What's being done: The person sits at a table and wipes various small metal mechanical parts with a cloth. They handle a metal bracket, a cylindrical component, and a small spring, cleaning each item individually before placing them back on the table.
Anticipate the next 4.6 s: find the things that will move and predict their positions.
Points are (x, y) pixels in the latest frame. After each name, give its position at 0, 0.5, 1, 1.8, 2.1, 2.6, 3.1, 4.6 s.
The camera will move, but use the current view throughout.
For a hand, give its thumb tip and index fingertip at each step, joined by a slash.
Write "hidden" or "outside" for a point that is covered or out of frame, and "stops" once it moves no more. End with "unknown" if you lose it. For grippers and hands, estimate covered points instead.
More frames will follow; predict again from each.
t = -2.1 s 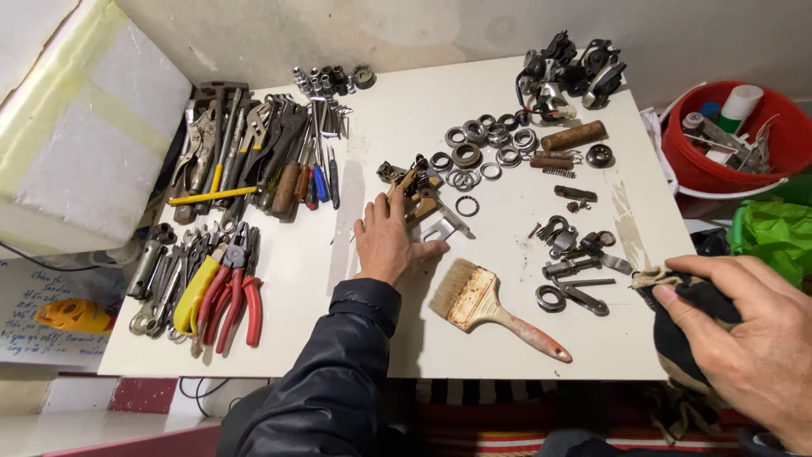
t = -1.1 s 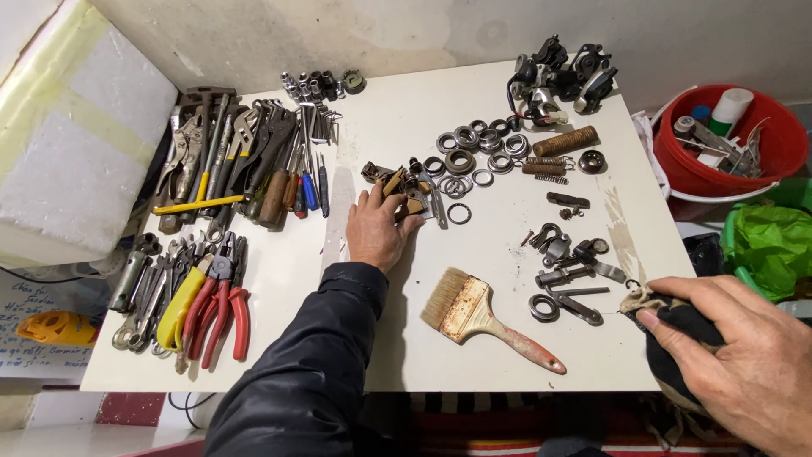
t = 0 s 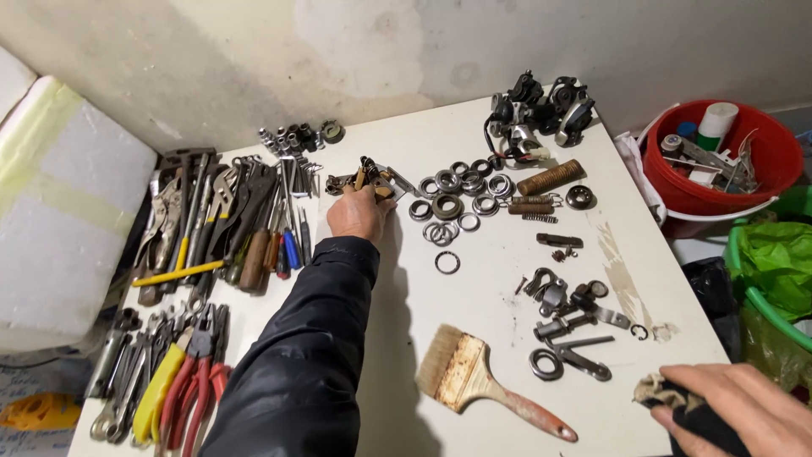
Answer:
black and beige striped cloth: (691, 413) hidden hidden (680, 414) (686, 381) (680, 361) (648, 248) (515, 268)
bunch of tan-handled metal levers: (368, 182) (407, 139) (440, 128) (433, 149) stops
metal clamp bracket: (560, 240) (560, 240) (560, 240) (560, 240) (560, 240) (560, 240) (560, 240) (505, 285)
left hand: (393, 199)/(372, 202) (424, 165)/(404, 160) (437, 160)/(439, 138) outside/(622, 417) outside outside outside outside

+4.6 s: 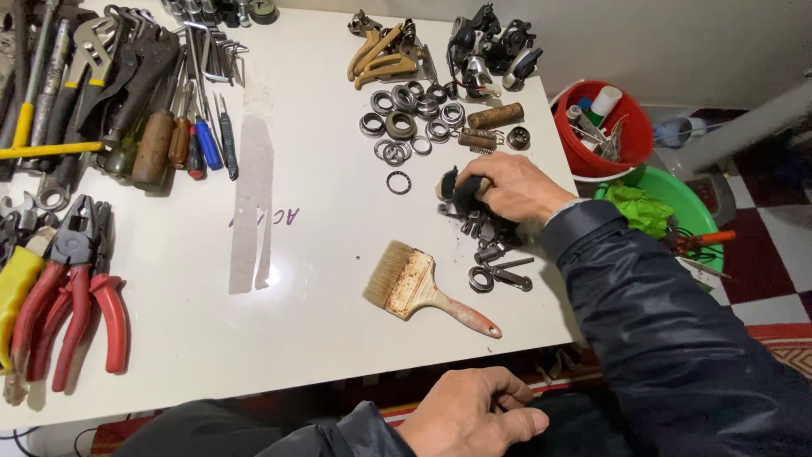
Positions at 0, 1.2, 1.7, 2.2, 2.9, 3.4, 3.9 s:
black and beige striped cloth: (467, 193) (642, 179) (595, 271) (572, 320) (561, 304) stops
metal cylinder with bent rod arm: (497, 259) (497, 259) (497, 259) (497, 259) (507, 240) (514, 251) (499, 275)
left hand: (543, 419)/(529, 409) (551, 430)/(536, 419) (543, 412)/(533, 406) (544, 414)/(531, 408) (536, 390)/(523, 386) (510, 293)/(483, 253) (499, 289)/(511, 291)
right hand: (489, 189)/(459, 184) (672, 170)/(677, 147) (603, 254)/(617, 237) (536, 263)/(538, 266) (539, 251)/(537, 249) (539, 281)/(526, 281) (544, 288)/(533, 288)

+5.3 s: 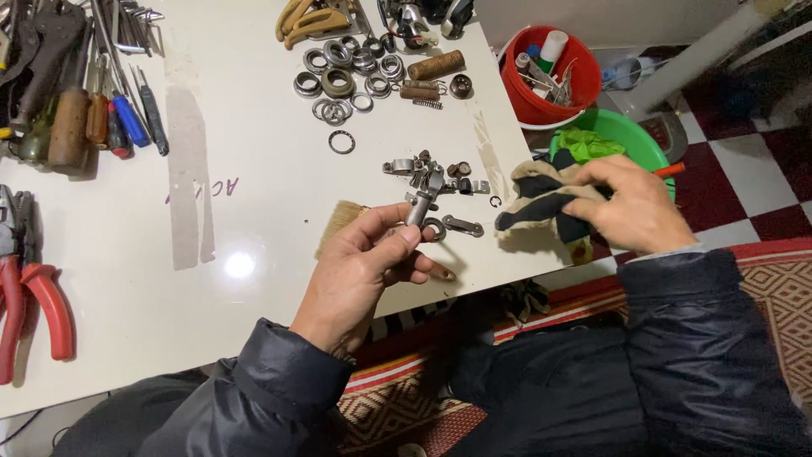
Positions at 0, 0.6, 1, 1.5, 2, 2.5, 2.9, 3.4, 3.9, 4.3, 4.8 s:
black and beige striped cloth: (548, 203) (438, 228) (477, 165) (433, 305) (507, 235) (458, 291) (352, 304) (292, 304) (269, 277) (432, 198) (512, 179)
metal cylinder with bent rod arm: (420, 211) (427, 206) (433, 203) (367, 208) (415, 239) (406, 221) (292, 192) (260, 208) (240, 195) (271, 203) (291, 235)
wide wooden paintbrush: (343, 222) (343, 222) (343, 222) (343, 222) (360, 237) (428, 227) (316, 185) (268, 202) (248, 183) (269, 196) (221, 248)
left hand: (414, 234)/(418, 215) (423, 238)/(430, 251) (421, 228)/(435, 217) (391, 234)/(372, 215) (402, 246)/(398, 242) (377, 225)/(393, 222) (251, 213)/(286, 198) (236, 221)/(239, 215) (223, 214)/(222, 210) (233, 225)/(243, 218) (265, 221)/(267, 234)
right hand: (571, 207)/(571, 186) (494, 242)/(424, 185) (495, 187)/(489, 159) (473, 320)/(434, 286) (523, 247)/(518, 212) (494, 291)/(462, 268) (408, 310)/(371, 288) (327, 299)/(304, 292) (295, 266)/(282, 255) (462, 196)/(446, 155) (534, 170)/(516, 145)

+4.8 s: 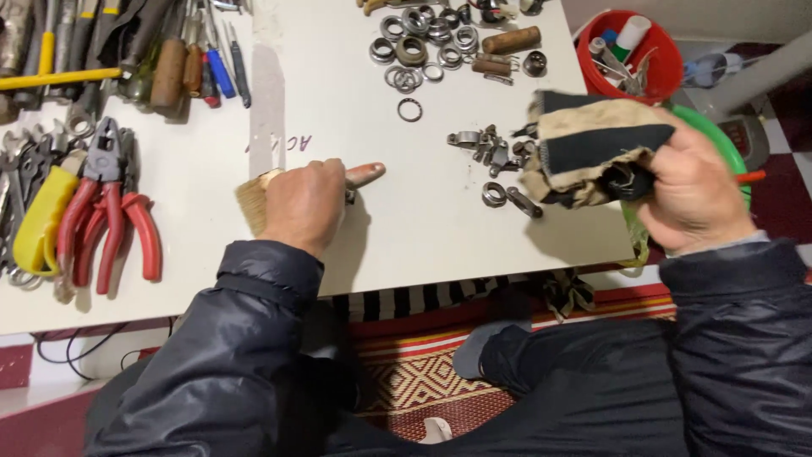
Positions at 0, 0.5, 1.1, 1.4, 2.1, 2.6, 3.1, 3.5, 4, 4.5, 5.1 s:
black and beige striped cloth: (590, 146) (567, 160) (531, 168) (526, 147) (479, 178) (503, 167) (470, 166) (493, 72) (405, 196) (373, 243) (396, 206)
metal cylinder with bent rod arm: (349, 194) (422, 150) (435, 141) (408, 130) (335, 119) (410, 161) (266, 79) (232, 90) (169, 109) (296, 156) (374, 223)
left hand: (328, 177)/(328, 190) (469, 161)/(443, 163) (495, 142)/(477, 131) (468, 121)/(452, 114) (389, 101)/(365, 86) (465, 179)/(449, 143) (313, 86)/(298, 55) outside (252, 150)/(242, 93) (340, 186)/(324, 149) (385, 245)/(376, 205)
right hand: (615, 138)/(596, 113) (605, 140)/(556, 119) (592, 146)/(557, 137) (594, 127)/(577, 117) (557, 116)/(528, 88) (552, 106)/(514, 84) (579, 116)/(524, 98) outside (525, 149)/(492, 124) (429, 276)/(418, 218) (438, 189)/(428, 184)

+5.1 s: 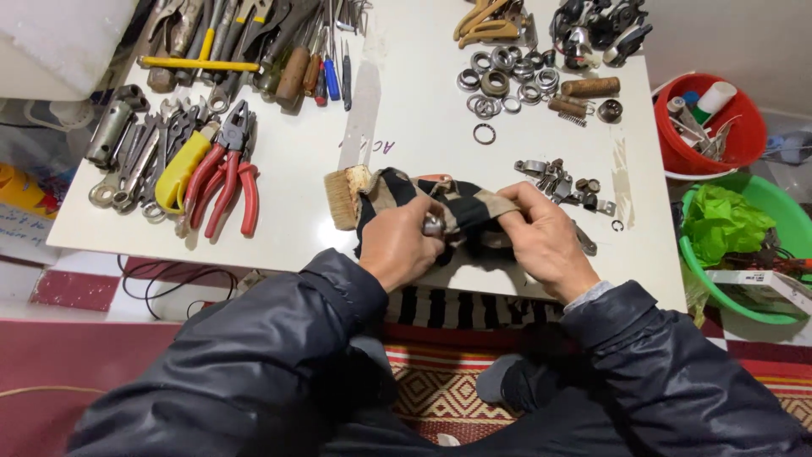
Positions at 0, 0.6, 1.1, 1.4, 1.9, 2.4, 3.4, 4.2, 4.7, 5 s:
black and beige striped cloth: (457, 213) (527, 230) (510, 233) (533, 272) (513, 229) (528, 230) (540, 222) (550, 215) (529, 266) (529, 250)
metal cylinder with bent rod arm: (434, 225) (487, 198) (477, 202) (497, 202) (494, 204) (505, 215) (504, 184) (511, 214) (523, 210) (525, 199)
left hand: (439, 246)/(438, 209) (513, 211)/(495, 168) (506, 223)/(508, 225) (494, 209)/(502, 227) (498, 214)/(507, 231) (503, 223)/(514, 240) (496, 200)/(511, 194) (508, 227)/(514, 225) (517, 234)/(515, 219) (516, 220)/(516, 204)
right hand: (498, 204)/(489, 199) (569, 169)/(519, 163) (522, 228)/(508, 189) (519, 208)/(512, 211) (529, 221)/(516, 210) (539, 232)/(527, 219) (561, 194)/(550, 207) (561, 184)/(574, 160) (533, 199)/(529, 208) (532, 203)/(536, 199)

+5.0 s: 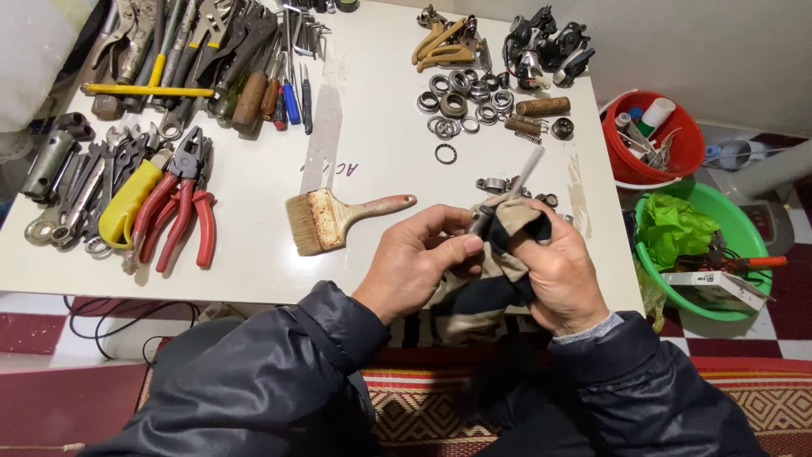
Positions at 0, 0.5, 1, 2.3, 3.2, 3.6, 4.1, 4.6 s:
black and beige striped cloth: (492, 269) (496, 243) (479, 294) (491, 271) (496, 249) (487, 282) (499, 276) (496, 269)
metal cylinder with bent rod arm: (486, 218) (498, 196) (447, 207) (470, 200) (461, 191) (466, 203) (472, 205) (476, 212)
left hand: (480, 239)/(478, 224) (489, 259)/(478, 213) (473, 199)/(473, 203) (479, 200)/(480, 215) (468, 175)/(467, 187) (475, 185)/(475, 192) (468, 187)/(472, 194) (448, 169)/(466, 191)
right hand: (493, 223)/(496, 219) (488, 232)/(484, 214) (489, 237)/(489, 242) (495, 226)/(495, 224) (494, 219)/(496, 214) (514, 216)/(510, 223) (517, 235)/(530, 225) (507, 240)/(508, 216)

